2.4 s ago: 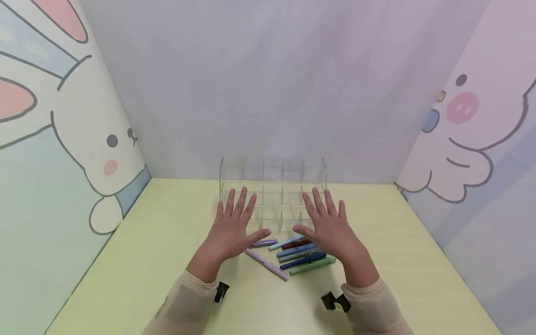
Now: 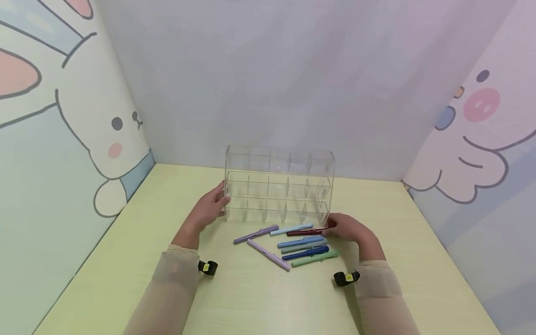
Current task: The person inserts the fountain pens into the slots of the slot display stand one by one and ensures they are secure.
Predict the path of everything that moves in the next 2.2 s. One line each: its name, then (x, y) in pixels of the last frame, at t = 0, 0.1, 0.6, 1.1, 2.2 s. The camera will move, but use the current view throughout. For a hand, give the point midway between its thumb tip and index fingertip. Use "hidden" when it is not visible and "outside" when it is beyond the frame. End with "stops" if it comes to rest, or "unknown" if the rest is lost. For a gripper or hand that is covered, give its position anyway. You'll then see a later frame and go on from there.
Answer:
dark red fountain pen: (307, 232) (308, 230) (322, 222) (326, 210) (305, 156)
right hand: (327, 233) (329, 232) (336, 216) (340, 196) (324, 143)

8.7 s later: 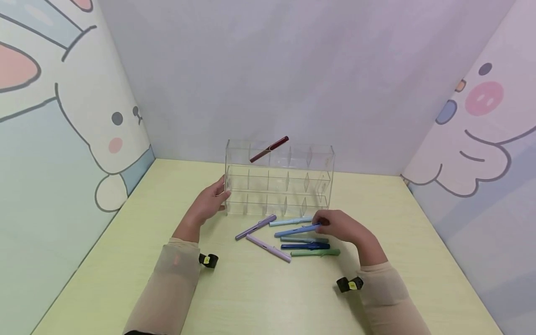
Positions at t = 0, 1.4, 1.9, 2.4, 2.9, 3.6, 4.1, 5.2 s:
medium blue fountain pen: (298, 231) (302, 222) (308, 206) (318, 173) (318, 143) (307, 139) (296, 147) (290, 151)
right hand: (316, 231) (317, 217) (323, 199) (334, 164) (337, 130) (322, 125) (311, 134) (306, 137)

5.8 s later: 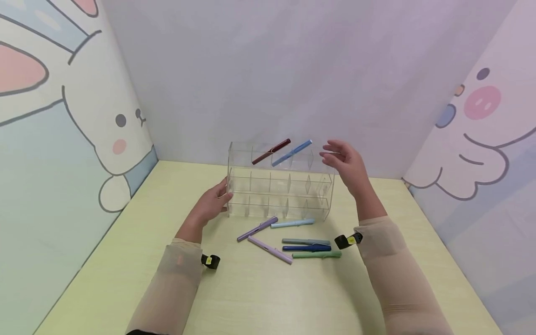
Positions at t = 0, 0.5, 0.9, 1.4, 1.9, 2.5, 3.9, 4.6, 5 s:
gray-green fountain pen: (306, 241) (306, 241) (306, 241) (306, 241) (306, 241) (306, 240) (301, 231) (310, 209) (318, 194)
right hand: (328, 147) (337, 175) (333, 194) (326, 216) (322, 236) (321, 243) (316, 233) (326, 200) (335, 182)

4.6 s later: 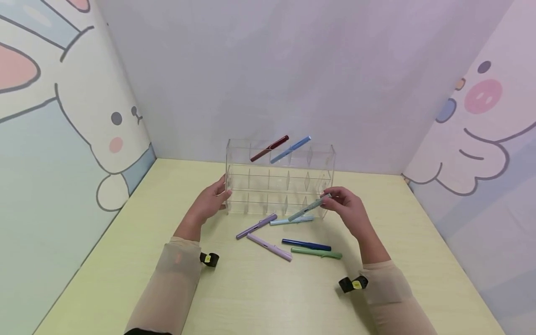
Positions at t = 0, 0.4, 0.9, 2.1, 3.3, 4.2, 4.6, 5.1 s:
gray-green fountain pen: (309, 207) (317, 192) (327, 158) (332, 136) (311, 151) stops
right hand: (326, 198) (334, 179) (348, 143) (352, 118) (330, 136) (334, 135) (348, 146) (347, 175)

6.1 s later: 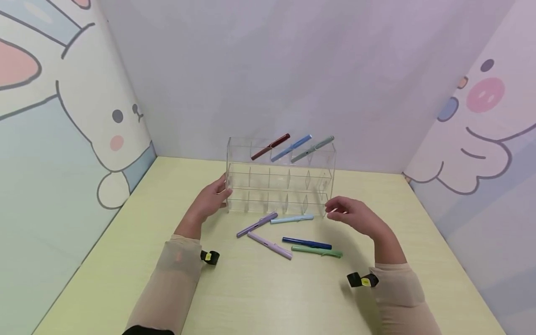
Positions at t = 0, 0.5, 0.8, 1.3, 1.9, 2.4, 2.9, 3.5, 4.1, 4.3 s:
dark blue fountain pen: (307, 243) (307, 243) (307, 243) (307, 243) (305, 233) (304, 223) (309, 210) (308, 191) (300, 164) (295, 159)
right hand: (328, 214) (321, 245) (322, 247) (322, 247) (321, 238) (316, 218) (324, 201) (326, 179) (318, 151) (311, 146)

